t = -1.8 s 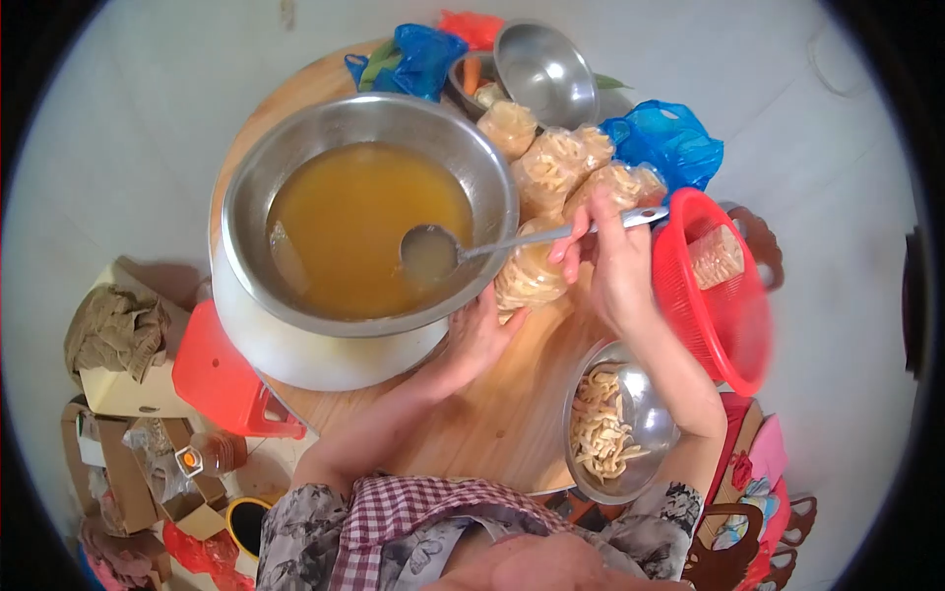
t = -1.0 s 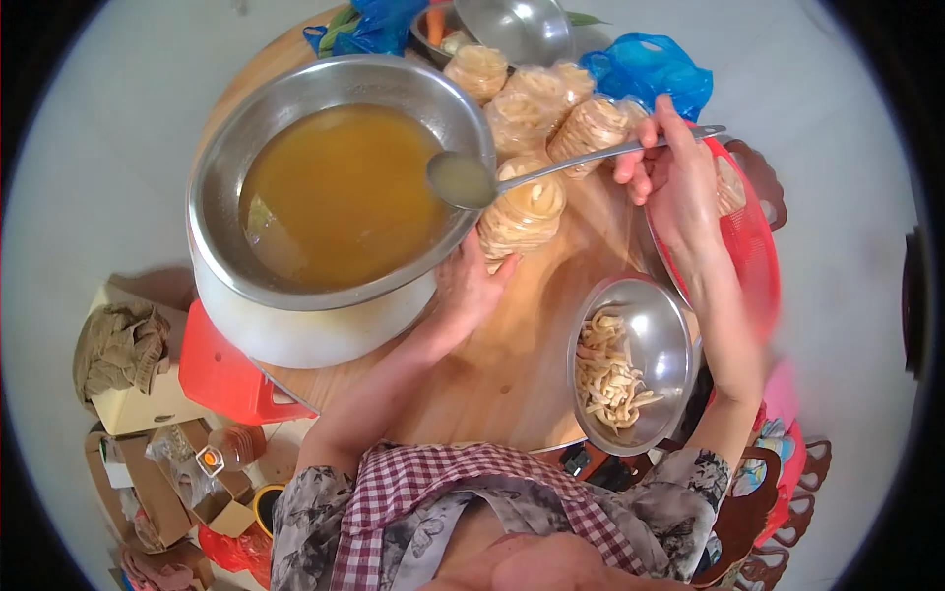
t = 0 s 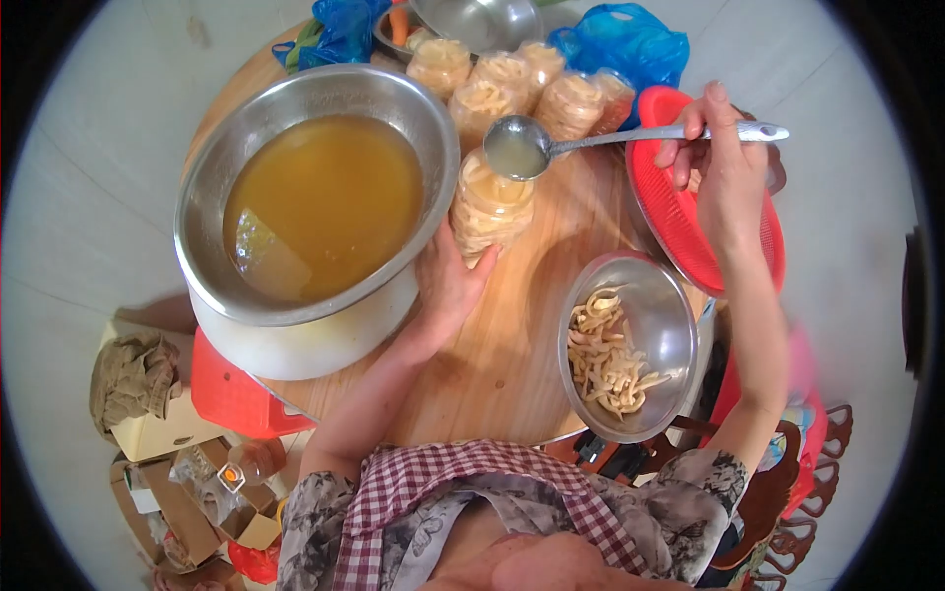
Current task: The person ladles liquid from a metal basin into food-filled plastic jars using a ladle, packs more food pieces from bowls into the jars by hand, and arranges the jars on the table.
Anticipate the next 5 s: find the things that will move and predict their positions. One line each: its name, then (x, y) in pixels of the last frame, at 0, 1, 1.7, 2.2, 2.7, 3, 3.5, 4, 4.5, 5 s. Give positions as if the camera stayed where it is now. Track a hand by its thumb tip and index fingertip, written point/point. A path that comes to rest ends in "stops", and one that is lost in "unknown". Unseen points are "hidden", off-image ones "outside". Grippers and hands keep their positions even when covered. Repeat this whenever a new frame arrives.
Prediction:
metal ladle: (591, 142) (518, 133) (341, 248) (346, 250) (346, 250) (346, 250) (360, 236) (298, 232) (297, 281) (310, 293)
handful of pale food strips: hidden hidden hidden hidden hidden hidden (606, 345) (620, 316) (657, 312) (633, 324)
left hand: (497, 251)/(442, 196) (497, 252)/(443, 195) (512, 294)/(485, 244) (569, 260)/(583, 217) (477, 137)/(456, 128) (459, 172)/(446, 154) (405, 287)/(428, 271) (185, 238)/(198, 227) (222, 369)/(224, 354) (277, 396)/(281, 368)
right hand: (717, 86)/(689, 132) (656, 64)/(617, 106) (370, 316)/(369, 281) (696, 219)/(681, 203) (697, 261)/(695, 249) (684, 303)/(688, 298) (597, 372)/(596, 301) (613, 334)/(609, 312) (653, 338)/(652, 316) (636, 332)/(639, 319)

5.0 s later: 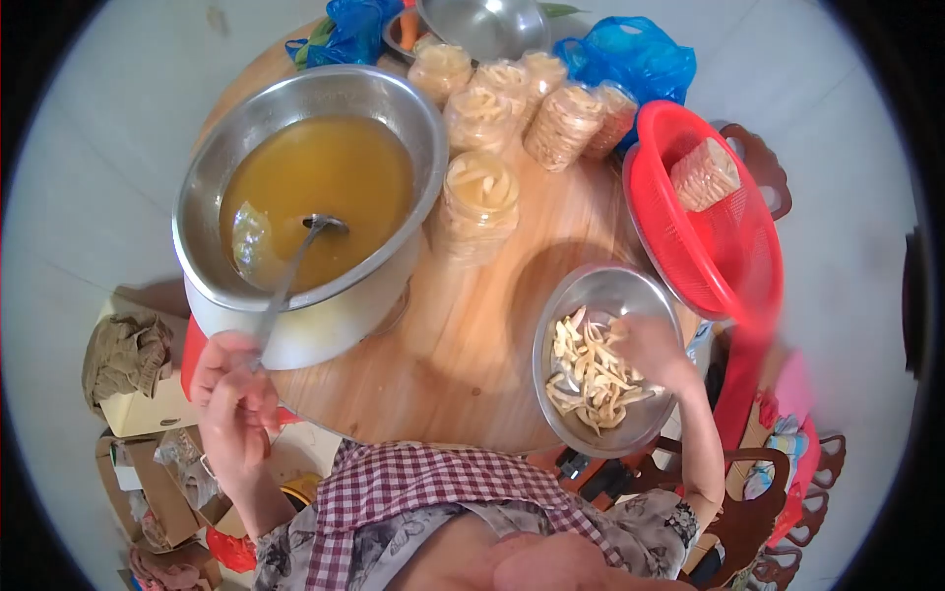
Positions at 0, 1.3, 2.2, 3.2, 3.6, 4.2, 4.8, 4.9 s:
metal ladle: (288, 278) (305, 292) stops
handful of pale food strips: (614, 337) (647, 290) (491, 88) (486, 108) (489, 101) (485, 106) (494, 105) (499, 115)
left hand: (238, 367)/(246, 341) (267, 392)/(267, 326) (473, 116)/(468, 83) (477, 83)/(475, 77) (468, 78)/(461, 86) (464, 128)/(459, 117) (472, 119)/(479, 94) (484, 139)/(501, 104)
right hand: (616, 346)/(622, 332) (640, 271)/(632, 257) (494, 100)/(491, 68) (501, 105)/(495, 96) (518, 109)/(509, 97) (498, 128)/(501, 125) (521, 111)/(511, 93) (517, 116)/(507, 89)

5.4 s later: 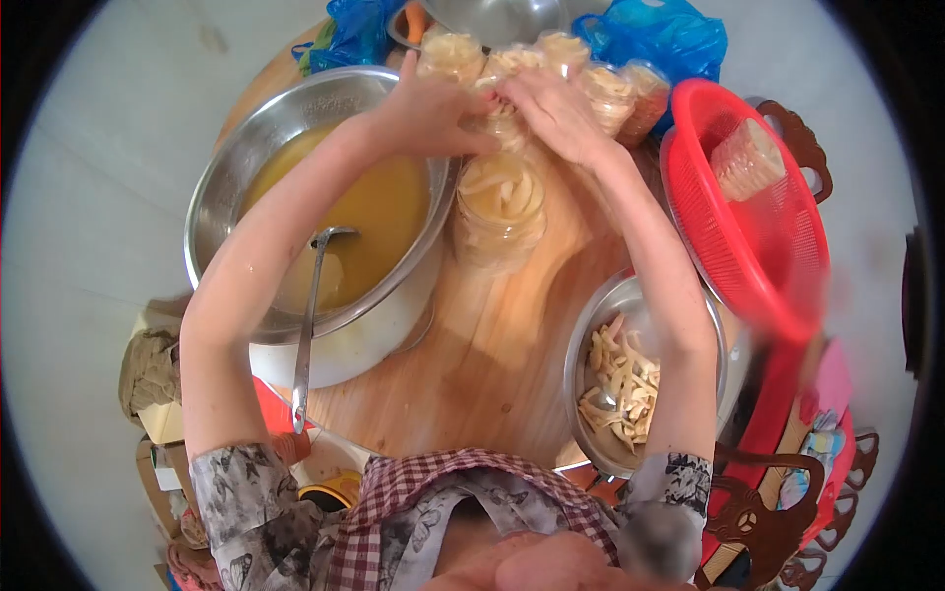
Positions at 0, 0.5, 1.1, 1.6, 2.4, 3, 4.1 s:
handful of pale food strips: (501, 118) (505, 129) (501, 99) (495, 100) (499, 107) hidden (483, 99)
left hand: (489, 152)/(485, 109) (478, 155)/(480, 118) (479, 141)/(486, 100) (481, 147)/(480, 89) (474, 140)/(479, 112) (491, 132)/(501, 114) (489, 64)/(496, 50)
right hand: (512, 87)/(501, 96) (514, 111)/(505, 92) (529, 99)/(525, 98) (522, 95)/(531, 103) (519, 90)/(520, 108) (565, 102)/(554, 104) (625, 382)/(631, 346)

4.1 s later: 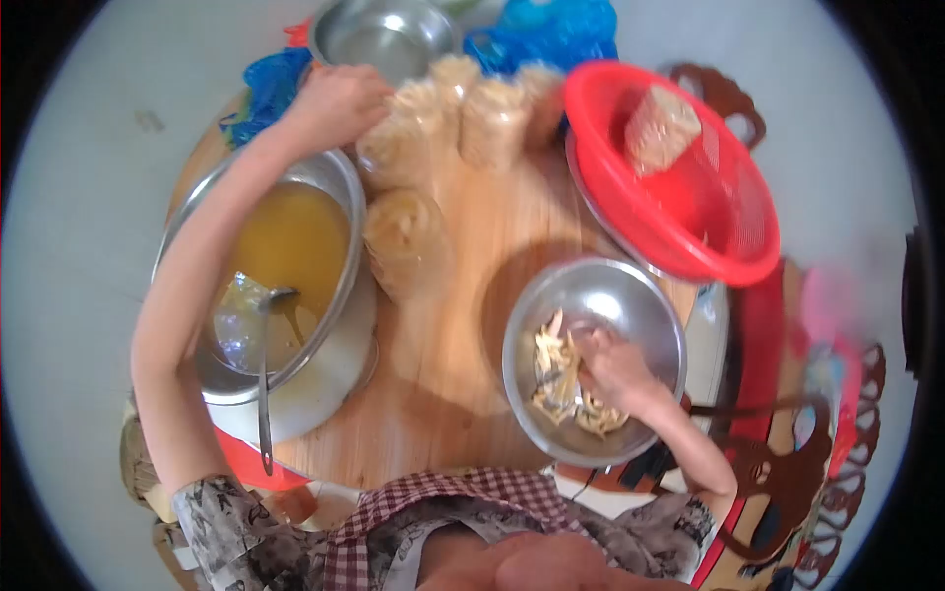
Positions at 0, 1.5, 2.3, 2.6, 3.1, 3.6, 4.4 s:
handful of pale food strips: (586, 369) (604, 356) (419, 63) (383, 79) (400, 91) stops
left hand: (381, 108)/(387, 94) (404, 108)/(407, 102) (363, 61)/(389, 46) (364, 86)/(383, 65) (382, 100)/(395, 87) (379, 109)/(396, 98) (389, 89)/(378, 86)
right hand: (584, 373)/(580, 337) (623, 369)/(619, 352) (421, 75)/(423, 71) (384, 100)/(379, 79) (415, 90)/(407, 87) (415, 99)/(409, 95) (426, 102)/(414, 100)

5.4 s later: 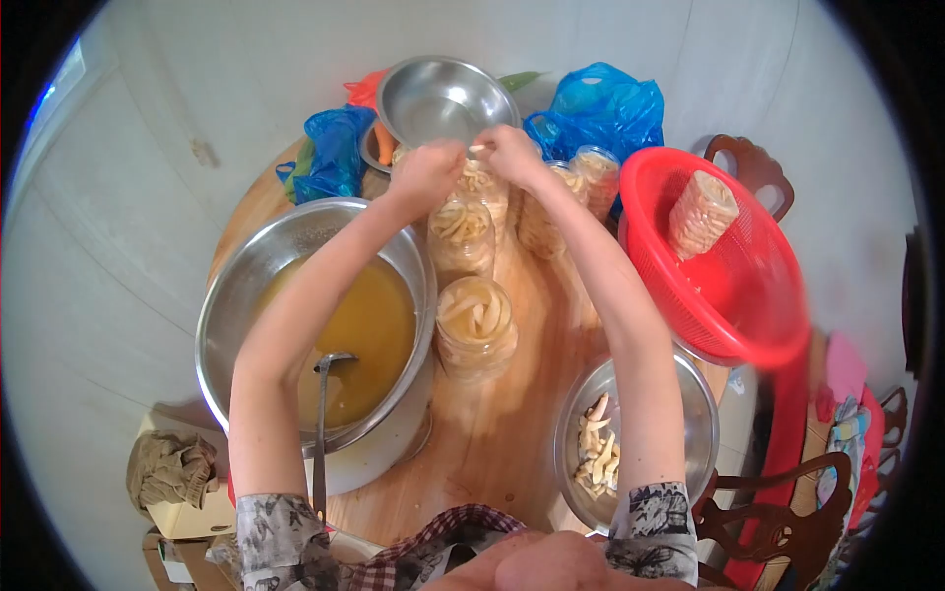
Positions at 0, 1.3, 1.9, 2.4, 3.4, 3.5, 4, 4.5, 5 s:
left hand: (459, 164)/(455, 160) (440, 180)/(463, 167) (466, 180)/(456, 173) (466, 172)/(475, 151) (460, 184)/(470, 165) (450, 188)/(462, 175) (456, 179)/(458, 179) (466, 171)/(470, 167) (444, 189)/(462, 190)
right hand: (480, 156)/(478, 148) (487, 199)/(471, 180) (503, 195)/(479, 187) (497, 163)/(483, 147) (497, 163)/(491, 155) (504, 161)/(500, 154) (483, 174)/(498, 184) (482, 188)/(490, 196) (482, 168)/(484, 187)

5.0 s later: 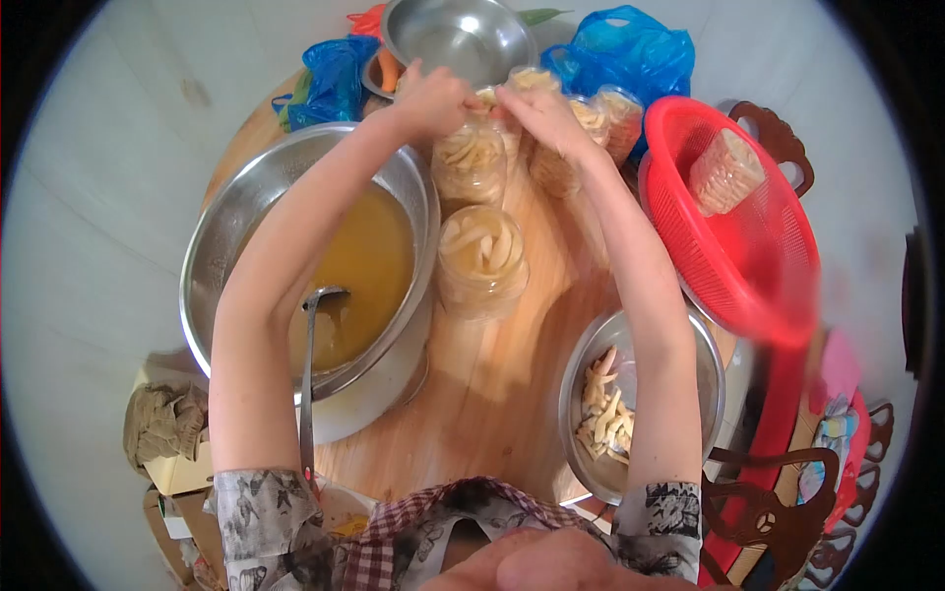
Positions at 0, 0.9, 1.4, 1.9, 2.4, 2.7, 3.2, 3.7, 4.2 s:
left hand: (452, 112)/(472, 115) (485, 100)/(477, 100) (478, 96)/(475, 98) (461, 90)/(459, 86) (467, 88)/(467, 86) (470, 88)/(470, 85) (471, 85)/(473, 76) (557, 167)/(573, 159) (550, 125)/(551, 109)
right hand: (497, 92)/(497, 113) (568, 120)/(583, 132) (553, 71)/(563, 89) (531, 62)/(545, 69) (584, 26)/(597, 42) (584, 71)/(614, 104) (602, 59)/(619, 50) (606, 452)/(642, 399) (631, 428)/(634, 408)

